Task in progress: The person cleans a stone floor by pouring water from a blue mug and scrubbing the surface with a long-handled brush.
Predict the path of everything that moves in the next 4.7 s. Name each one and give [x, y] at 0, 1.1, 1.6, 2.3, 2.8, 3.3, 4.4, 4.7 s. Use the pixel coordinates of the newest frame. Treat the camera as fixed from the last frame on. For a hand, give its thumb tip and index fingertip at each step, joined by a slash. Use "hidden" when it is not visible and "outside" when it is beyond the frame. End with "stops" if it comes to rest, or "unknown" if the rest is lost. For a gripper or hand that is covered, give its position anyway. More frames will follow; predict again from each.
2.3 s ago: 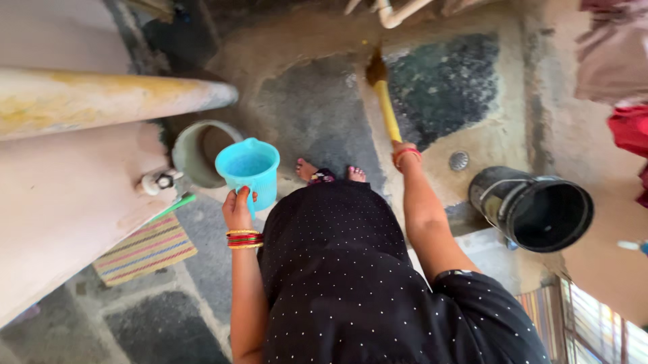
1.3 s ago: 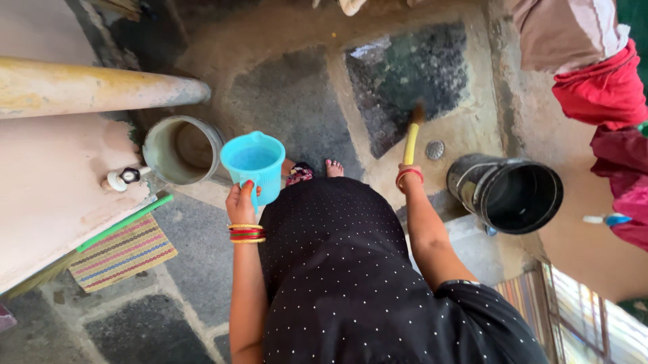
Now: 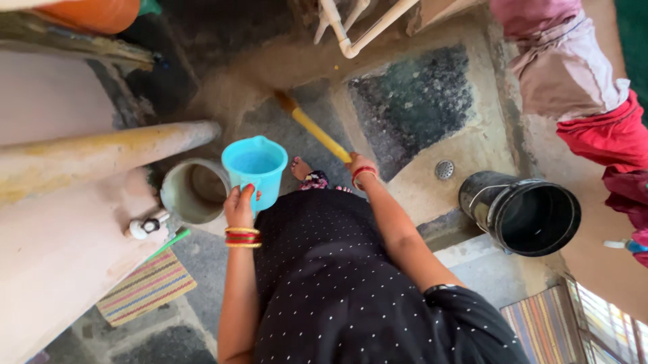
blue plastic mug: [255, 172] [279, 168] [291, 178] [268, 186] [273, 183] [274, 180] [272, 161] [273, 155]
yellow-handled scrubbing brush: [314, 128] [434, 175] [354, 159] [384, 172] [410, 185] [390, 195] [387, 142] [408, 125]
left hand: [250, 187]/[254, 187] [273, 180]/[277, 181] [282, 191]/[285, 191] [260, 197]/[264, 197] [263, 195]/[267, 194] [259, 193]/[264, 192] [260, 171]/[265, 173] [262, 167]/[266, 168]
right hand: [348, 165]/[353, 156] [412, 198]/[416, 203] [387, 195]/[390, 196] [393, 211]/[396, 211] [401, 224]/[403, 226] [418, 229]/[418, 234] [396, 183]/[401, 183] [387, 162]/[395, 165]

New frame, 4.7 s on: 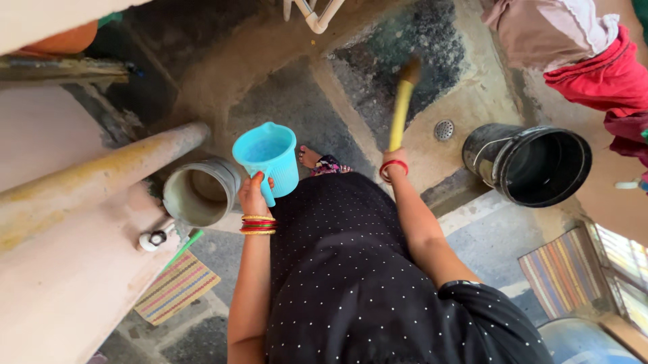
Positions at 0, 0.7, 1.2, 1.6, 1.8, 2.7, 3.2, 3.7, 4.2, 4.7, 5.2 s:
blue plastic mug: [267, 159] [259, 160] [260, 155] [262, 159] [266, 158] [287, 146] [297, 142] [296, 141] [282, 140] [275, 150] [282, 148]
yellow-handled scrubbing brush: [402, 105] [366, 96] [318, 72] [348, 74] [403, 63] [432, 119] [385, 141] [458, 156] [339, 133] [449, 132] [355, 148]
left hand: [257, 173]/[262, 173] [250, 172]/[256, 173] [250, 169]/[255, 169] [252, 172]/[257, 171] [254, 172]/[259, 171] [275, 156]/[280, 157] [281, 150]/[285, 152] [279, 150]/[284, 153] [264, 151]/[270, 151] [256, 162]/[262, 163] [262, 158]/[268, 158]
right hand: [385, 146]/[394, 148] [388, 134]/[398, 135] [347, 129]/[355, 125] [380, 111]/[386, 109] [411, 104]/[417, 107] [437, 160]/[444, 162] [407, 186]/[415, 185] [444, 188]/[444, 194] [371, 166]/[378, 165] [431, 159]/[434, 165] [376, 189]/[384, 189]

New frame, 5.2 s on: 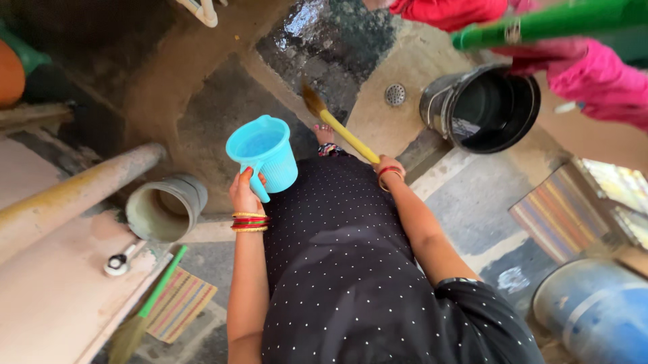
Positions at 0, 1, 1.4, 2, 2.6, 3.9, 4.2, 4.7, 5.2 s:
blue plastic mug: [263, 155] [267, 182] [272, 181] [275, 180] [273, 176] [286, 174] [277, 183] [265, 184] [268, 211]
yellow-handled scrubbing brush: [339, 128] [358, 150] [392, 186] [375, 164] [405, 165] [387, 215] [357, 176] [332, 159] [368, 114]
left hand: [247, 171]/[253, 168] [247, 191]/[253, 190] [253, 189]/[258, 190] [257, 188]/[263, 187] [253, 183]/[259, 184] [266, 181]/[272, 181] [260, 188]/[266, 188] [251, 197]/[256, 195] [258, 227]/[263, 223]
right hand: [371, 164]/[379, 161] [361, 196]/[369, 195] [391, 232]/[397, 233] [374, 216]/[385, 211] [388, 180]/[388, 186] [372, 241]/[375, 244] [355, 194]/[354, 202] [375, 187]/[382, 189] [387, 166]/[398, 156]

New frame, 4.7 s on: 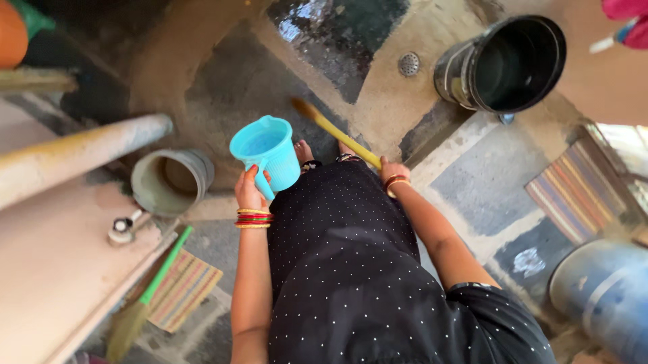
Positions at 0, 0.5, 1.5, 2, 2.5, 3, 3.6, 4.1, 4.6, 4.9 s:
blue plastic mug: [266, 154] [269, 183] [252, 194] [248, 190] [237, 184] [231, 190] [230, 196] [230, 200] [225, 211] [229, 210]
yellow-handled scrubbing brush: [336, 132] [376, 83] [316, 118] [379, 71] [303, 130] [363, 69] [321, 85] [290, 103] [289, 70] [364, 26]
left hand: [252, 167]/[257, 165] [259, 198]/[264, 195] [245, 215]/[252, 211] [243, 211]/[249, 207] [231, 206]/[239, 201] [225, 213]/[231, 207] [222, 221]/[229, 215] [224, 225]/[231, 219] [219, 237]/[226, 232] [221, 234]/[228, 229]
right hand: [381, 162]/[388, 164] [395, 139]/[406, 129] [361, 144]/[367, 138] [388, 114]/[396, 113] [351, 136]/[354, 134] [374, 116]/[381, 115] [367, 115]/[372, 111] [335, 129]/[339, 123] [334, 94]/[341, 90] [357, 70]/[365, 75]

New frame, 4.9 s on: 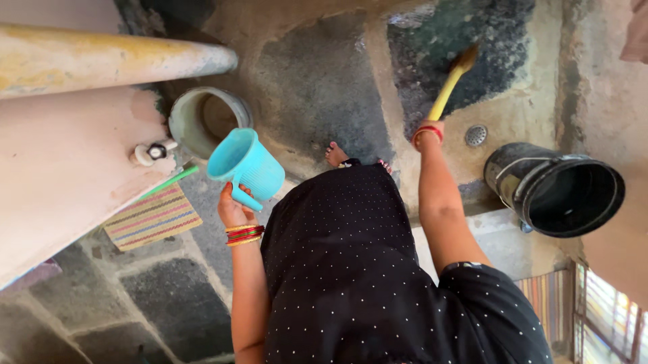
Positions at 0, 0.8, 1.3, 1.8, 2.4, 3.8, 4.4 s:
blue plastic mug: [246, 166] [270, 144] [286, 147] [290, 148] [301, 148] [292, 144] [298, 144]
yellow-handled scrubbing brush: [452, 82] [435, 137] [406, 139] [416, 155] [378, 177] [385, 137] [442, 168]
left hand: [227, 183]/[235, 182] [246, 159]/[255, 158] [263, 158]/[271, 158] [266, 157]/[275, 158] [277, 156]/[284, 158] [268, 154]/[275, 155] [273, 152]/[280, 153]
right hand: [422, 114]/[426, 122] [422, 179]/[426, 188] [392, 184]/[398, 185] [424, 200]/[431, 205] [402, 221]/[410, 219] [393, 180]/[401, 175] [416, 203]/[424, 208]

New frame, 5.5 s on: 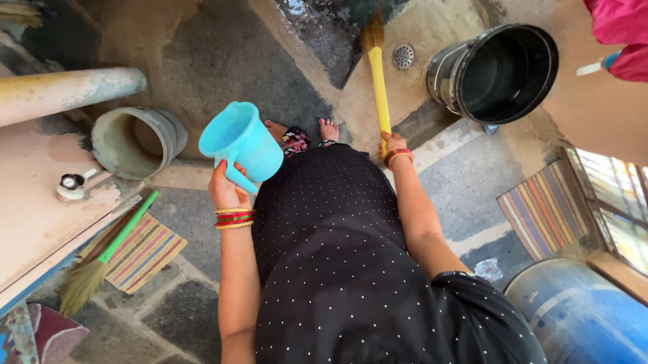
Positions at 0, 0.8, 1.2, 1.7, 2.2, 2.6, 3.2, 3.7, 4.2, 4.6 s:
blue plastic mug: [241, 143] [235, 149] [229, 155] [221, 166] [229, 160] [236, 153] [241, 152] [246, 152] [252, 150] [253, 149]
yellow-handled scrubbing brush: [379, 83] [302, 94] [358, 76] [324, 73] [342, 80] [377, 91] [368, 112] [347, 116] [422, 145] [395, 96]
left hand: [219, 163]/[229, 160] [216, 169]/[225, 166] [211, 172]/[220, 170] [204, 184]/[214, 181] [212, 177]/[220, 176] [218, 169]/[226, 168] [222, 168]/[231, 167] [226, 167]/[235, 166] [232, 164]/[240, 163] [234, 164]/[243, 163]
right hand: [380, 127]/[380, 132] [339, 136]/[343, 134] [360, 121]/[366, 121] [348, 114]/[352, 108] [357, 126]/[362, 119] [389, 132]/[394, 129] [401, 145]/[403, 144] [381, 158]/[382, 148] [411, 182]/[417, 185] [386, 134]/[388, 139]

